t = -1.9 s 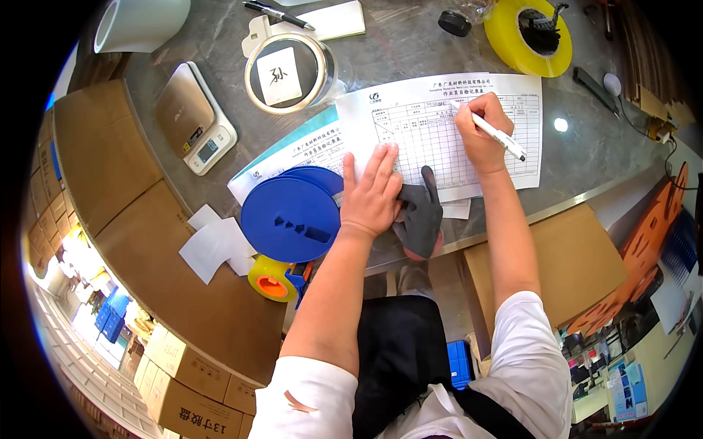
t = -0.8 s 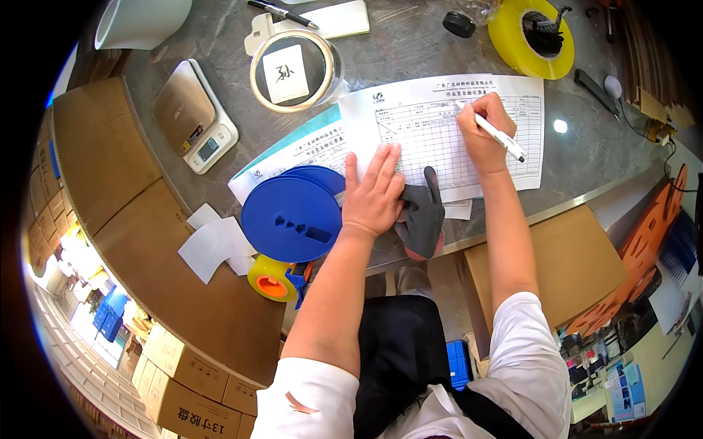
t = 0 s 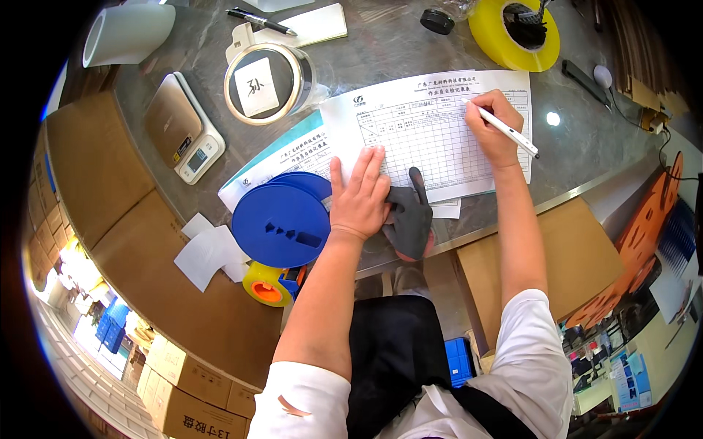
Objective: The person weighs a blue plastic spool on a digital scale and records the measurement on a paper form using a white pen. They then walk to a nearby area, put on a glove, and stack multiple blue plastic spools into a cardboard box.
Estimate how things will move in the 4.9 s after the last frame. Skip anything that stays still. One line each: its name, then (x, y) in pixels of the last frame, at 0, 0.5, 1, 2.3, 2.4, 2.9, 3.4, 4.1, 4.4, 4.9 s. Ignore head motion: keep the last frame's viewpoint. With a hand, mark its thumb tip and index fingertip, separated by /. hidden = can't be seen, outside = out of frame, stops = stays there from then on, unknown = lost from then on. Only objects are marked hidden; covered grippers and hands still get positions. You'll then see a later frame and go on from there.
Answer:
white pen: (505, 130) (502, 126) (503, 127) (474, 150) (432, 151) (427, 144) (430, 144) (429, 144) (435, 171) (436, 168)
right hand: (469, 105)/(475, 106) (467, 103)/(475, 107) (469, 103)/(476, 107) (429, 124)/(435, 123) (398, 129)/(404, 126) (391, 123)/(399, 124) (392, 123)/(400, 125) (396, 122)/(403, 125) (400, 143)/(406, 145) (406, 141)/(412, 145)

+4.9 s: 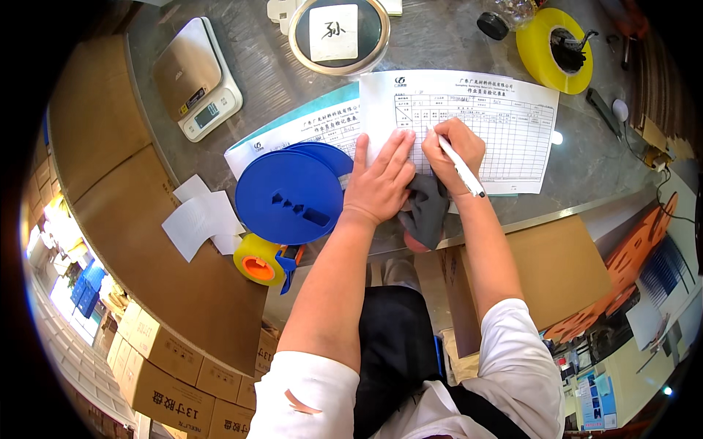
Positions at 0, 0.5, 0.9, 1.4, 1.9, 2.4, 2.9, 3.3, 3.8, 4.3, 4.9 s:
white pen: (459, 164) (476, 162) (526, 159) (521, 159) (535, 159) (528, 158) (529, 157) (530, 158) (533, 158) stops
right hand: (434, 132)/(440, 137) (448, 129)/(455, 134) (501, 131)/(506, 130) (495, 133)/(501, 136) (504, 133)/(510, 136) (500, 133)/(506, 136) (501, 132)/(506, 135) (503, 132)/(508, 135) (504, 132)/(510, 136) stops

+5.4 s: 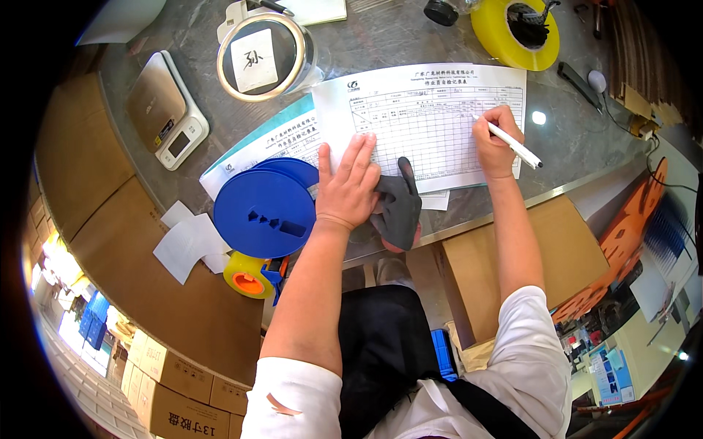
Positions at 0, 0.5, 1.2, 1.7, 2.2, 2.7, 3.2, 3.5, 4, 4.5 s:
white pen: (510, 140) (512, 142) (554, 141) (549, 140) (548, 139) (509, 128) (456, 102) stops
grey and red work glove: (397, 209) (397, 209) (397, 209) (397, 209) (397, 209) (397, 209) (405, 218) (335, 299) (337, 340) (320, 338)
stack of blue plastic spool discs: (266, 211) (266, 211) (266, 211) (266, 211) (266, 211) (266, 211) (266, 211) (266, 211) (277, 212) (397, 360)
right hand: (479, 118)/(486, 123) (481, 117)/(487, 122) (525, 116)/(527, 121) (515, 117)/(519, 121) (517, 118)/(521, 121) (520, 108)/(538, 95) (479, 143)/(491, 122) (346, 179)/(360, 144) (298, 187)/(305, 162) (410, 342)/(421, 323)

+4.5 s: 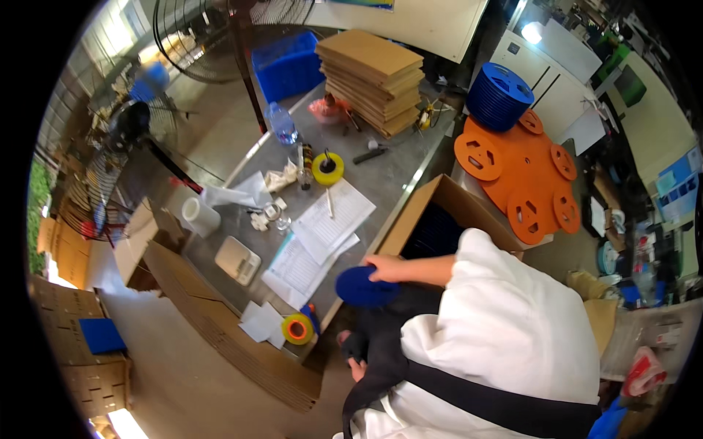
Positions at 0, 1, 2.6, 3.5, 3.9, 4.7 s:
grey and red work glove: (351, 345) outside (105, 334) (80, 239) (88, 239) (80, 206)
stack of blue plastic spool discs: (366, 286) outside (117, 295) (107, 209) (110, 184) (112, 174)
left hand: (361, 356)/(354, 353) outside (117, 354)/(119, 353) (84, 254)/(86, 254) (87, 251)/(89, 251) (82, 210)/(85, 208)
right hand: (371, 280)/(367, 267) outside (121, 293)/(124, 289) (111, 209)/(115, 206) (114, 187)/(119, 183) (92, 216)/(98, 211)

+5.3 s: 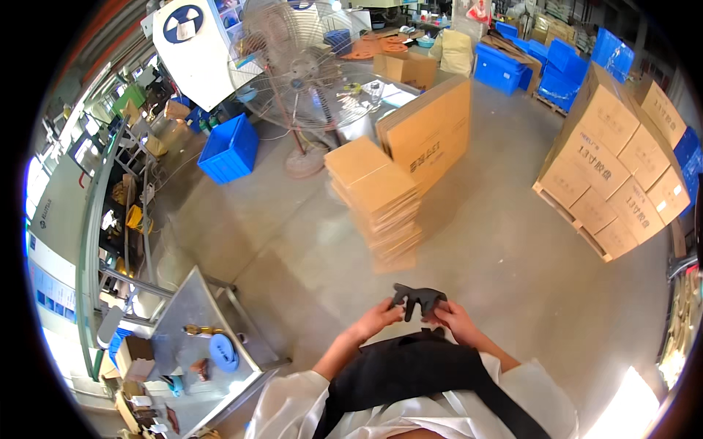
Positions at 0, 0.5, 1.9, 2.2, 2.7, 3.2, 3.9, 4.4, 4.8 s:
grey and red work glove: (418, 301) (526, 245) (535, 65) (525, 66) (518, 68) (488, 36) (454, 34) (440, 28) (439, 26)
left hand: (400, 310)/(404, 301) (596, 261)/(585, 269) (577, 56)/(580, 63) (563, 44)/(566, 49) (538, 31)/(541, 35) (497, 36)/(487, 40) (459, 36)/(450, 36) (448, 35)/(441, 39) (452, 37)/(447, 39)
right hand: (436, 312)/(429, 306) (528, 250)/(522, 249) (542, 64)/(538, 67) (529, 66)/(525, 69) (520, 66)/(517, 68) (495, 38)/(489, 38) (464, 36)/(462, 35) (439, 24)/(435, 25) (437, 23)/(435, 24)

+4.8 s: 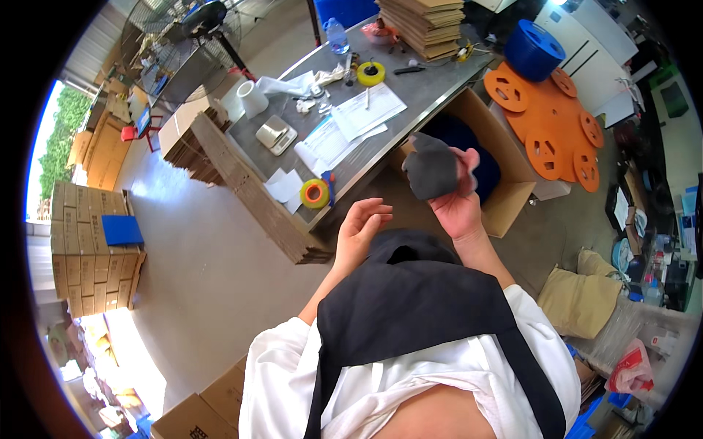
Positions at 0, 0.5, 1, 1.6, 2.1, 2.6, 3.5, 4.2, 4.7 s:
grey and red work glove: (437, 168) (382, 228) (392, 208) (425, 209) (471, 224) hidden hidden hidden hidden
left hand: (377, 216)/(378, 200) (386, 227)/(395, 231) (405, 249)/(396, 249) (432, 255)/(419, 257) (479, 265)/(467, 267) (489, 234)/(485, 242) (542, 208)/(537, 212) (469, 273)/(464, 275) (504, 220)/(504, 223)
right hand: (463, 164)/(446, 151) (387, 241)/(383, 232) (404, 212)/(392, 206) (412, 197)/(410, 195) (457, 196)/(461, 192) (483, 239)/(486, 232) (568, 231)/(564, 232) (564, 183)/(559, 180) (550, 101)/(545, 99)

